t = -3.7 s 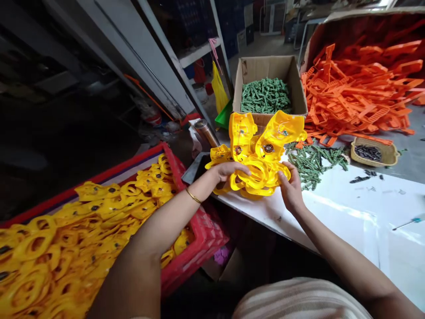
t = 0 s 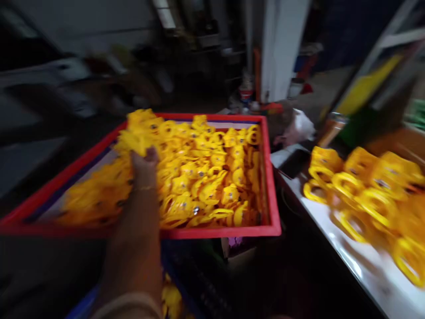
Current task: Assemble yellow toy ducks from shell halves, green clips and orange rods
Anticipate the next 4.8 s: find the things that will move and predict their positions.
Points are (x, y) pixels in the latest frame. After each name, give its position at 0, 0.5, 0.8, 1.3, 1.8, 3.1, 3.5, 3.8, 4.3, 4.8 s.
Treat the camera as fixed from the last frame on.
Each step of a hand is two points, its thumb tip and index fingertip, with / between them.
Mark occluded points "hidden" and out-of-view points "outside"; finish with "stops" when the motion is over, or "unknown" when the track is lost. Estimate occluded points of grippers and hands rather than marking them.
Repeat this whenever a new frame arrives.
bunch of yellow wired shell halves: (375, 195) (375, 195) (375, 195) (375, 195) outside outside stops
bunch of yellow wired shell halves: hidden (283, 126) (407, 172) (385, 169) outside stops

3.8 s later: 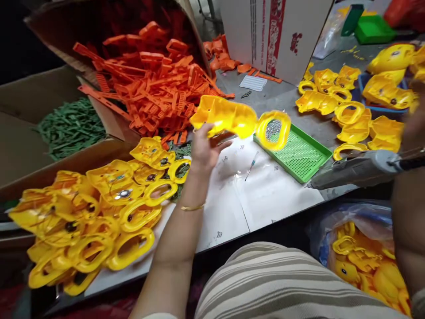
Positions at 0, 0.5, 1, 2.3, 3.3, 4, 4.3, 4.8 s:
plain yellow duck shell half: (238, 120) (242, 208) (239, 202) (241, 202) (241, 202) (243, 206) stops
small green clip: hidden hidden hidden hidden (213, 173) (231, 179) (231, 180) (234, 179)
left hand: (215, 127)/(216, 127) (228, 192)/(225, 178) (225, 188)/(223, 172) (185, 182)/(182, 176) (215, 192)/(207, 182) (228, 190)/(230, 176) (228, 190)/(231, 177) (232, 191)/(230, 177)

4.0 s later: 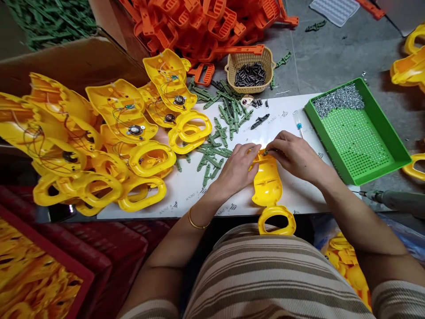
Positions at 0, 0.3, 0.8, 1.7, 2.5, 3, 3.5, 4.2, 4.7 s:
plain yellow duck shell half: (268, 186) (267, 186) (268, 189) (263, 185) (263, 185) (264, 186) (263, 186) (262, 186) (255, 188)
small green clip: hidden hidden hidden hidden (231, 126) (241, 151) (245, 156) (248, 149) (241, 156)
small black clip: (260, 121) (260, 121) (260, 121) (261, 125) (217, 126) stops
left hand: (255, 163)/(261, 147) (255, 163)/(262, 148) (260, 165)/(262, 148) (257, 133)/(257, 130) (236, 128)/(240, 123) (248, 154)/(249, 153) (247, 158)/(250, 154) (246, 153)/(244, 139) outside
right hand: (270, 152)/(265, 153) (272, 151)/(267, 153) (266, 156)/(262, 151) (265, 132)/(261, 125) (241, 134)/(240, 128) (262, 170)/(263, 144) (263, 168)/(262, 145) (259, 153)/(259, 149) (267, 157)/(262, 149)

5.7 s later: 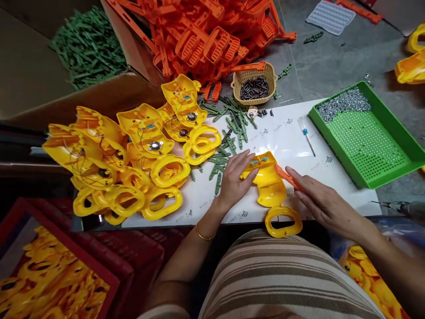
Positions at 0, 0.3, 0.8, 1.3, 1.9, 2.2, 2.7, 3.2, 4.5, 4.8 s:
plain yellow duck shell half: (272, 189) (275, 192) (276, 190) (276, 191) (277, 187) (279, 187) (281, 192) (280, 195) (285, 191) (284, 191)
small green clip: (254, 163) (257, 166) (259, 166) (259, 168) (261, 169) (268, 167) stops
orange rod with ribbed grip: (292, 181) (287, 194) (288, 195) (289, 196) (287, 199) (286, 192) (285, 201) stops
small metal spring: hidden hidden hidden hidden hidden (272, 112) (272, 112) (275, 111) (282, 179) (275, 170)
left hand: (255, 170)/(255, 155) (257, 169)/(260, 159) (258, 168)/(262, 159) (260, 170)/(262, 165) (265, 170)/(261, 167) (267, 168)/(258, 158) (270, 167)/(270, 156) (273, 169)/(273, 159) stops
right hand: (300, 194)/(288, 167) (286, 199)/(270, 178) (282, 190)/(271, 169) (284, 193)/(273, 172) (278, 190)/(270, 174) (286, 199)/(285, 189) (293, 161)/(288, 157) (275, 115)/(272, 115) (284, 181)/(278, 176) (280, 179)/(273, 173)

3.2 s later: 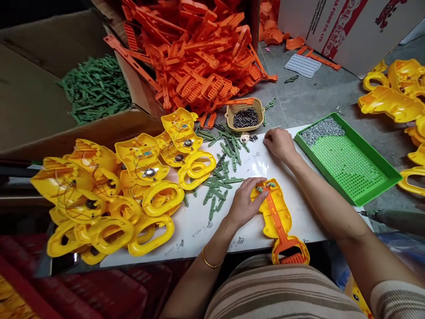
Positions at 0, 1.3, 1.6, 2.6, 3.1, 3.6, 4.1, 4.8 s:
small metal spring: (266, 137) (276, 202) (269, 194) (264, 200) (265, 205) hidden hidden hidden
small beige disc: (244, 136) (244, 136) (244, 136) (244, 136) (244, 136) (244, 136) (250, 145) (306, 109)
left hand: (267, 192)/(267, 182) (268, 192)/(268, 179) (268, 194)/(267, 180) (265, 207)/(264, 192) (269, 212)/(261, 198) (260, 205)/(258, 192) (251, 199)/(262, 185) (249, 147)/(250, 138)
right hand: (266, 140)/(263, 140) (278, 203)/(273, 199) (275, 202)/(268, 196) (270, 202)/(264, 202) (271, 204)/(265, 203) (274, 185)/(271, 183) (249, 149)/(246, 142) (283, 116)/(287, 98)

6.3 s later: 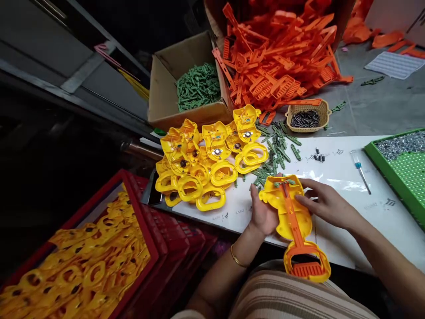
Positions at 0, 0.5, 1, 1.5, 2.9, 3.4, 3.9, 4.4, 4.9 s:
plain yellow duck shell half: (293, 219) (260, 224) (264, 229) (305, 208) (329, 220) (322, 218) (318, 218) (328, 220) (336, 223)
yellow duck shell half with speaker: (248, 134) (245, 134) (262, 139) (345, 209) (340, 207) (324, 206) (318, 207) (329, 208) (340, 213)
orange rod with ribbed grip: (295, 227) (259, 233) (266, 240) (319, 220) hidden hidden hidden hidden hidden
left hand: (252, 182)/(286, 178) (230, 191)/(254, 185) (238, 195)/(260, 196) (274, 175)/(295, 173) (292, 185)/(316, 184) (287, 187)/(309, 187) (287, 188)/(312, 189) (294, 184)/(314, 186) (324, 216)/(312, 180)
right hand: (297, 197)/(288, 183) (255, 147)/(256, 138) (268, 153)/(267, 153) (364, 230)/(359, 202) (330, 221)/(351, 189) (317, 221)/(337, 190) (312, 224)/(332, 191) (321, 226)/(346, 193) (325, 233)/(365, 205)

